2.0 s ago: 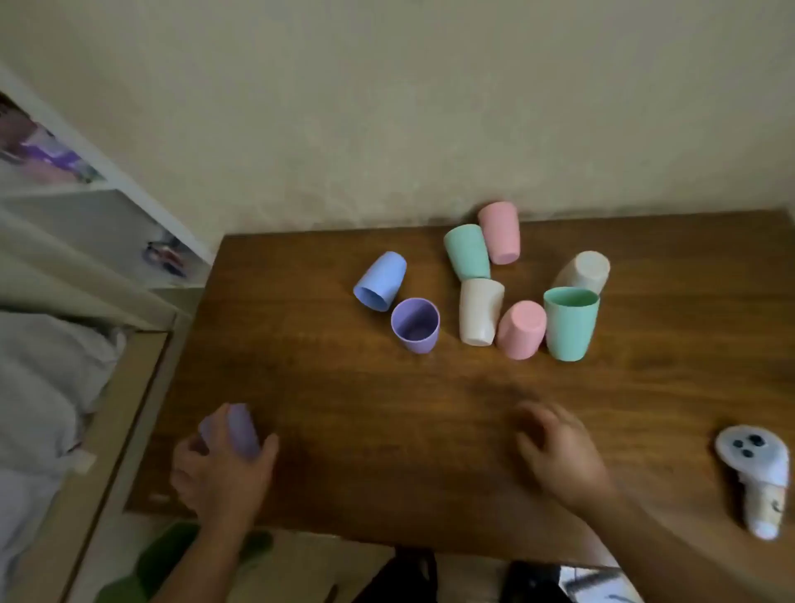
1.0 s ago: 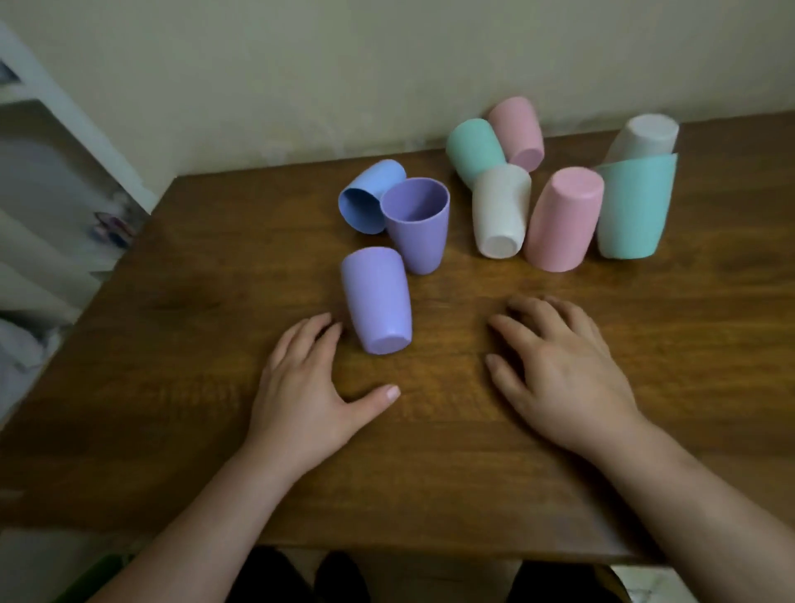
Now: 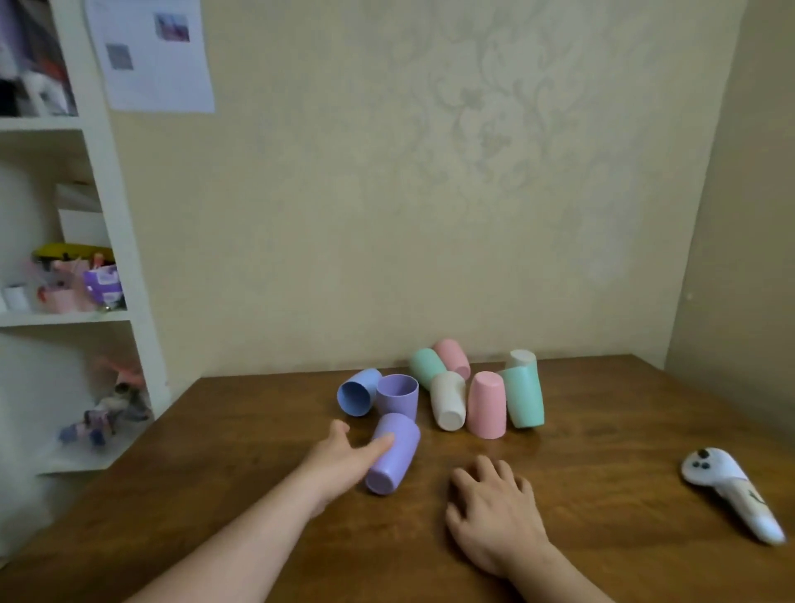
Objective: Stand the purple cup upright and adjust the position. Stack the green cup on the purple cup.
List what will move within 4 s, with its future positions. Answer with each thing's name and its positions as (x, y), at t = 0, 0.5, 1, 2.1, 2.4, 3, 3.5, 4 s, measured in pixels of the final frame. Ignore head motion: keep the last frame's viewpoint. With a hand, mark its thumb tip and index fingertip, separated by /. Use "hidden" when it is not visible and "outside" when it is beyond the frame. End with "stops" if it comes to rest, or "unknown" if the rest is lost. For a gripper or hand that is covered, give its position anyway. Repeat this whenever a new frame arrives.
purple plastic cup: (393, 453) (371, 435) (351, 437) (352, 442) (353, 441) (348, 453) (343, 445) (334, 440)
green plastic cup: (523, 397) (523, 397) (523, 397) (546, 406) (486, 332) (358, 397) (344, 405) (335, 399)
left hand: (392, 434)/(350, 428) (389, 467)/(363, 421) (378, 471)/(339, 422) (377, 474)/(347, 432) (379, 473)/(346, 430) (376, 472)/(347, 424) (365, 468)/(332, 421) (355, 454)/(320, 415)
right hand: (449, 503)/(458, 491) (451, 494)/(455, 476) (449, 494)/(452, 474) (526, 411)/(581, 379) (470, 363)/(501, 297) (343, 428)/(364, 368) (389, 432)/(383, 363) (383, 406)/(420, 365)

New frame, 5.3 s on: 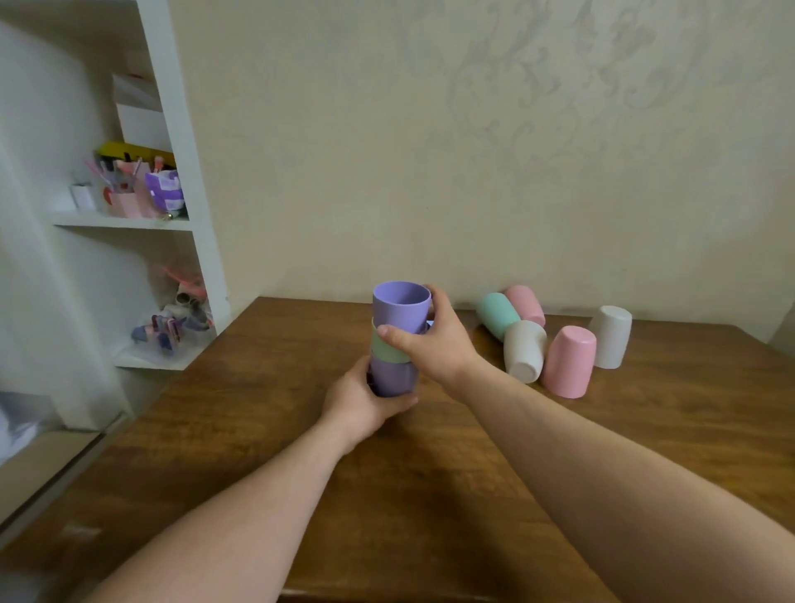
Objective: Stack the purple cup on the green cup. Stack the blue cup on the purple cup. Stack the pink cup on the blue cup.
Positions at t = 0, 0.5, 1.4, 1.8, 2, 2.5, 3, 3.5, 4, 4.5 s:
purple plastic cup: (393, 377) (385, 362) (400, 381) (412, 405) (411, 406) (424, 407) (452, 404) (475, 396) (478, 407) (478, 409)
green plastic cup: (389, 348) (386, 330) (402, 349) (412, 358) (422, 365) (441, 371) (455, 350) (478, 344) (478, 353) (481, 354)
purple plastic cup: (401, 307) (387, 291) (410, 311) (427, 325) (430, 319) (438, 336) (486, 330) (516, 324) (526, 336) (521, 333)
blue plastic cup: (431, 325) (431, 325) (466, 375) (499, 239) (444, 227) (430, 290) (460, 288) (482, 285) (485, 291) (486, 295)
pink plastic cup: (570, 362) (570, 362) (570, 362) (570, 362) (570, 362) (570, 362) (570, 362) (574, 376) (607, 402) (522, 211)
left hand: (421, 399)/(392, 365) (408, 376)/(369, 341) (427, 404)/(389, 362) (430, 377)/(387, 319) (448, 328)/(394, 280) (462, 345)/(436, 316) (490, 348)/(464, 323) (508, 347)/(483, 316) (521, 356)/(483, 318) (524, 354)/(481, 315)
right hand: (376, 331)/(407, 295) (460, 326)/(450, 287) (450, 369)/(476, 345) (498, 209)/(523, 206) (429, 204)/(459, 187) (407, 296)/(434, 271) (512, 315)/(519, 277) (593, 389)/(570, 340) (590, 417)/(611, 376) (493, 221)/(541, 162)

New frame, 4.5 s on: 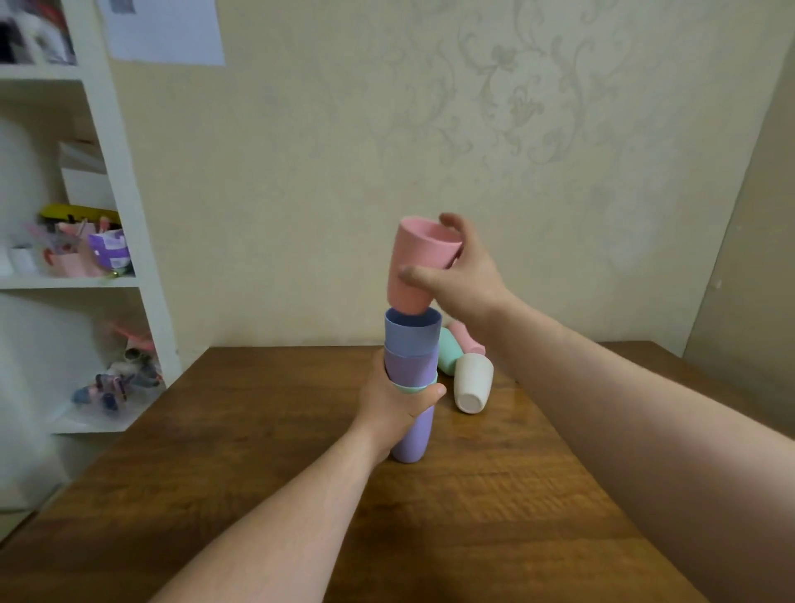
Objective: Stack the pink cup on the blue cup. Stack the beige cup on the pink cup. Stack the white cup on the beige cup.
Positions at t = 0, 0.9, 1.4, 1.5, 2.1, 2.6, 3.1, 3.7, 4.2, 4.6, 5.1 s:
purple plastic cup: (412, 440) (436, 414) (443, 393) (443, 395) (438, 410) (433, 413) (434, 409) (443, 374) (446, 363) (446, 383) (430, 423)
green plastic cup: (412, 388) (431, 370) (438, 355) (438, 356) (434, 367) (430, 368) (430, 365) (439, 340) (441, 331) (442, 343) (426, 373)
purple plastic cup: (411, 369) (419, 361) (422, 353) (421, 353) (422, 360) (419, 362) (420, 359) (428, 343) (430, 344) (425, 352) (412, 370)
blue plastic cup: (412, 333) (419, 331) (422, 325) (422, 326) (421, 333) (420, 334) (418, 331) (429, 316) (431, 318) (426, 326) (412, 341)
pink plastic cup: (420, 264) (433, 292) (438, 285) (439, 285) (431, 288) (427, 294) (421, 297) (439, 281) (442, 274) (440, 280) (423, 299)
beige plastic cup: (473, 382) (473, 382) (484, 369) (488, 370) (479, 223) (431, 235) (434, 257) (437, 253) (440, 250) (436, 252) (419, 265)
white plastic cup: (537, 355) (537, 355) (537, 355) (537, 355) (537, 355) (537, 355) (537, 355) (537, 355) (530, 351) (521, 379) (500, 203)
left hand: (448, 384)/(413, 351) (453, 376)/(414, 347) (451, 367)/(416, 339) (452, 367)/(418, 340) (453, 374)/(421, 346) (451, 375)/(414, 346) (450, 367)/(416, 343) (455, 358)/(423, 331) (458, 357)/(426, 330) (456, 365)/(423, 340) (444, 384)/(405, 355)
right hand: (403, 271)/(443, 219) (505, 350)/(533, 337) (470, 372)/(495, 363) (470, 374)/(499, 361) (449, 222)/(494, 190) (402, 248)/(443, 201) (402, 282)/(438, 241) (547, 363)/(503, 326) (548, 372)/(533, 343) (501, 411)/(520, 375) (468, 214)/(500, 196)

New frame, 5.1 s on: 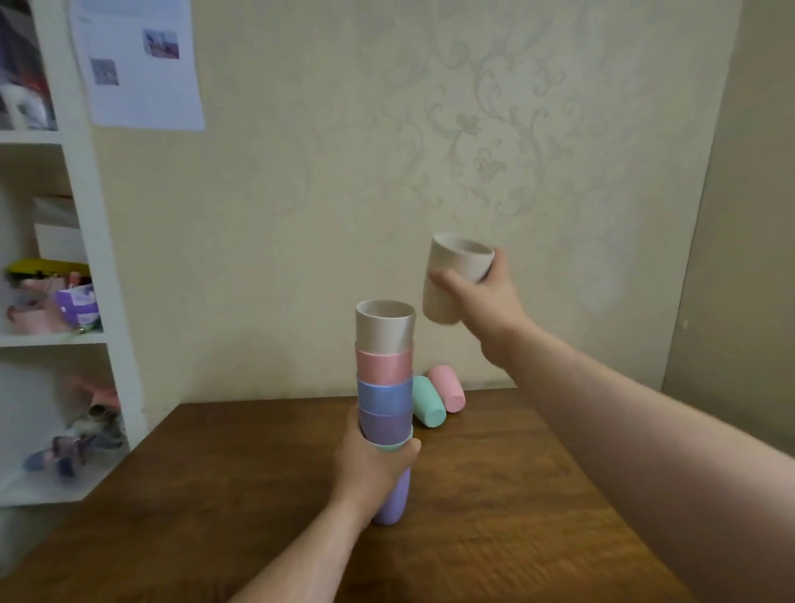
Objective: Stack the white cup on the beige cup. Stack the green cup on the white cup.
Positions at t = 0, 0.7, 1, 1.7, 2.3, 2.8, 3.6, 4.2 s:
purple plastic cup: (394, 501) (391, 508) (392, 504) (364, 463) (362, 465) (429, 475) stops
green plastic cup: (389, 446) (386, 453) (386, 450) (356, 409) (355, 415) (442, 435) stops
purple plastic cup: (386, 428) (381, 433) (383, 430) (355, 392) (352, 397) (360, 407) (458, 408) (458, 408)
blue plastic cup: (385, 398) (382, 402) (383, 398) (353, 367) (354, 370) (349, 376) (396, 393) (391, 397)
pink plastic cup: (385, 367) (381, 370) (380, 367) (352, 340) (352, 342) (349, 349) (386, 353) (375, 358)
beige plastic cup: (385, 327) (372, 339) (370, 338) (348, 309) (349, 310) (345, 317) (387, 325) (375, 330)
white plastic cup: (453, 277) (360, 299) (361, 300) (346, 292) (335, 293) (344, 294) (389, 299) (361, 304)
green plastic cup: (426, 402) (426, 402) (426, 402) (418, 394) (424, 430) (436, 476) (496, 382) (370, 251)
left hand: (419, 443)/(379, 412) (412, 439)/(365, 405) (411, 436)/(368, 408) (384, 407)/(353, 383) (381, 416)/(353, 390) (373, 380)/(322, 345) (417, 366)/(387, 343) (406, 364)/(376, 347)
right hand: (434, 274)/(465, 255) (347, 308)/(387, 264) (346, 315)/(391, 262) (416, 416)/(423, 384) (436, 461)/(424, 402) (426, 496)/(428, 434) (471, 380)/(512, 351) (345, 268)/(384, 229)

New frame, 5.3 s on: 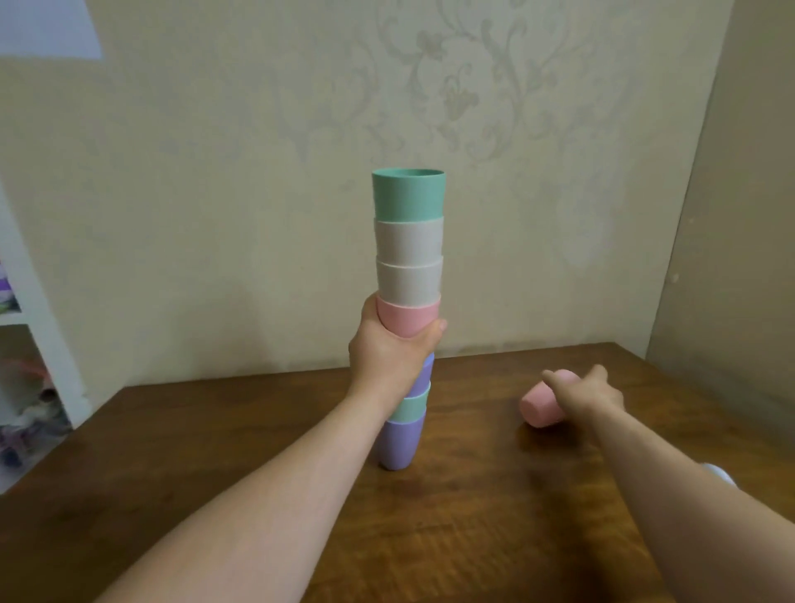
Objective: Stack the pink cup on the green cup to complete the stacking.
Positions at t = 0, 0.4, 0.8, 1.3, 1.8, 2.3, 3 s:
purple plastic cup: (400, 445) (400, 445) (400, 445) (400, 445) (400, 445) (400, 445) (383, 440)
green plastic cup: (411, 407) (411, 407) (411, 407) (411, 407) (411, 407) (411, 407) (377, 410)
purple plastic cup: (420, 384) (420, 384) (420, 384) (420, 384) (420, 384) (420, 384) (373, 382)
blue plastic cup: (429, 362) (430, 360) (410, 357) (400, 369) (401, 365) (399, 369) (379, 351)
pink plastic cup: (407, 318) (414, 315) (389, 317) (381, 324) (380, 323) (378, 327) (381, 319)
beige plastic cup: (409, 283) (416, 281) (388, 285) (381, 290) (382, 288) (372, 290) (383, 284)
white plastic cup: (409, 241) (417, 241) (383, 244) (381, 248) (380, 246) (375, 247) (383, 245)
green plastic cup: (409, 195) (419, 195) (379, 198) (379, 201) (369, 205) (373, 203) (384, 202)
pink plastic cup: (547, 400) (520, 407) (484, 319) (396, 84) (374, 147) (372, 154) (387, 156)
left hand: (441, 324)/(403, 303) (443, 322)/(409, 307) (424, 324)/(387, 303) (422, 333)/(380, 309) (418, 328)/(374, 310) (417, 341)/(377, 311) (385, 465)/(368, 420)
right hand: (547, 374)/(595, 375) (497, 396)/(537, 372) (460, 321)/(511, 285) (354, 87)/(428, 29) (346, 154)/(389, 131) (353, 242)/(376, 182) (362, 458)/(382, 396)

